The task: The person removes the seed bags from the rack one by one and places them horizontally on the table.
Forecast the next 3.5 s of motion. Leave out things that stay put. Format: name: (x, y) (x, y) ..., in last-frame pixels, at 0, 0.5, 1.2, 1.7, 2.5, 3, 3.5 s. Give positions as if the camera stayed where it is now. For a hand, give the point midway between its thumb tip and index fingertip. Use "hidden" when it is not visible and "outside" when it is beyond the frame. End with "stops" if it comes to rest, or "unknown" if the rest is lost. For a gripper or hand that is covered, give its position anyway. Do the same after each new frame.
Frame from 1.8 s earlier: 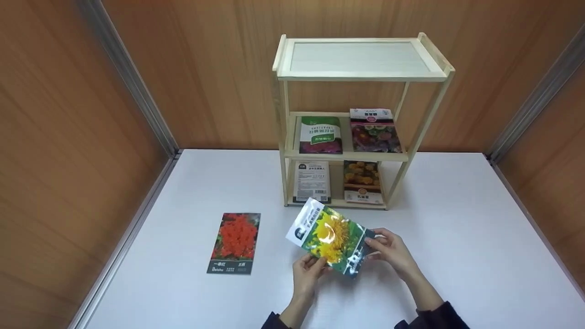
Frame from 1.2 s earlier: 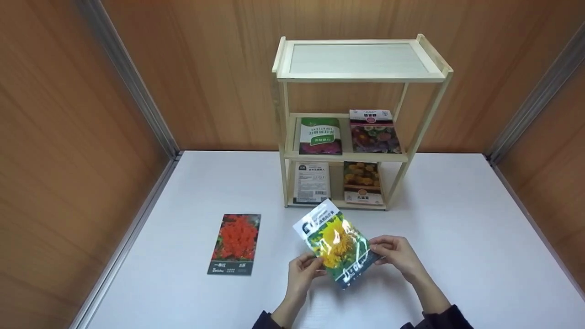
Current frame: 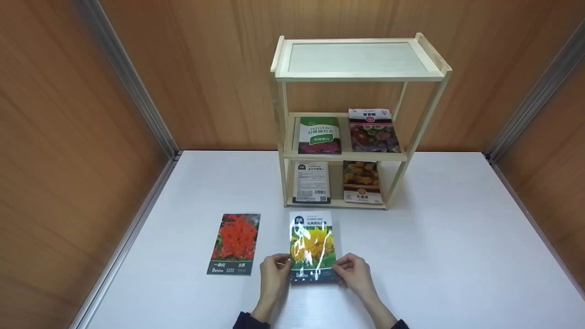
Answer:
yellow sunflower seed packet: (312, 246) (292, 242) (286, 242) (286, 243) (291, 243) stops
left hand: (286, 260) (266, 254) (261, 253) (268, 248) (295, 180) (304, 145) (304, 144)
right hand: (330, 266) (306, 262) (301, 263) (308, 256) (339, 191) (336, 144) (334, 140)

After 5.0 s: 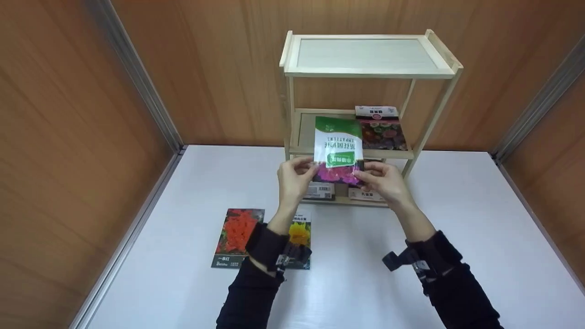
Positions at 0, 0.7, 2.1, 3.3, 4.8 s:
green and white impatiens seed packet: (338, 151) (344, 195) (345, 223) (348, 237) (335, 222)
left hand: (312, 163) (319, 210) (324, 238) (324, 247) (333, 236)
right hand: (352, 171) (360, 216) (353, 244) (369, 234) (357, 240)

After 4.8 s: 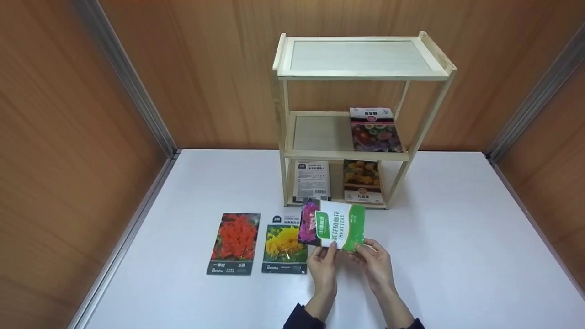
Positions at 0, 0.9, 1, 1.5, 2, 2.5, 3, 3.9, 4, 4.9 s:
green and white impatiens seed packet: (332, 226) (346, 240) (346, 239) (337, 241) (335, 244) (334, 244) (334, 243) (344, 249) stops
left hand: (329, 240) (329, 247) (324, 244) (314, 238) (312, 240) (310, 241) (312, 238) (351, 155) (353, 151) (357, 145)
right hand: (354, 243) (366, 237) (364, 240) (353, 253) (349, 256) (349, 256) (355, 252) (384, 160) (385, 152) (378, 145)

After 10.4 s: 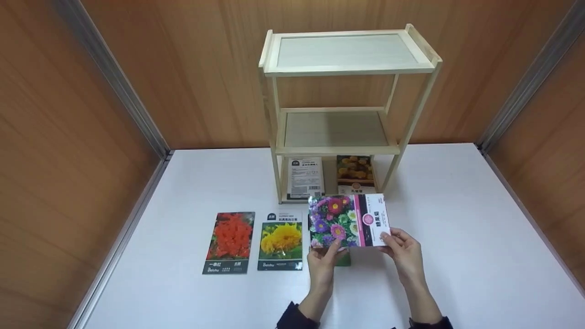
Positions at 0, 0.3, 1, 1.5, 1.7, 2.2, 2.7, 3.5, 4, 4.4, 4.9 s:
pink and purple aster seed packet: (348, 220) (341, 218) (341, 223) (347, 242) (350, 248) (358, 243) (371, 244) (379, 242) (379, 243) (378, 242) (376, 232)
left hand: (330, 237) (339, 234) (338, 238) (334, 254) (334, 260) (332, 249) (345, 247) (354, 248) (355, 244) (354, 246) (331, 232)
right hand: (379, 232) (370, 232) (362, 239) (370, 245) (371, 250) (377, 251) (390, 255) (400, 252) (400, 254) (398, 250) (368, 234)

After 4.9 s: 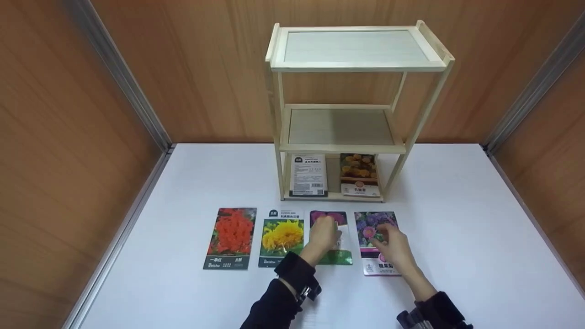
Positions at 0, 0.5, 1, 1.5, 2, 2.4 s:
poppy seed packet with white printed back: (309, 175) (309, 175) (309, 175) (308, 175) (312, 181) (319, 191)
left hand: (333, 231) (303, 196) (298, 191) (297, 191) (299, 196) (298, 199)
right hand: (370, 234) (343, 204) (329, 188) (320, 191) (329, 191) (335, 198)

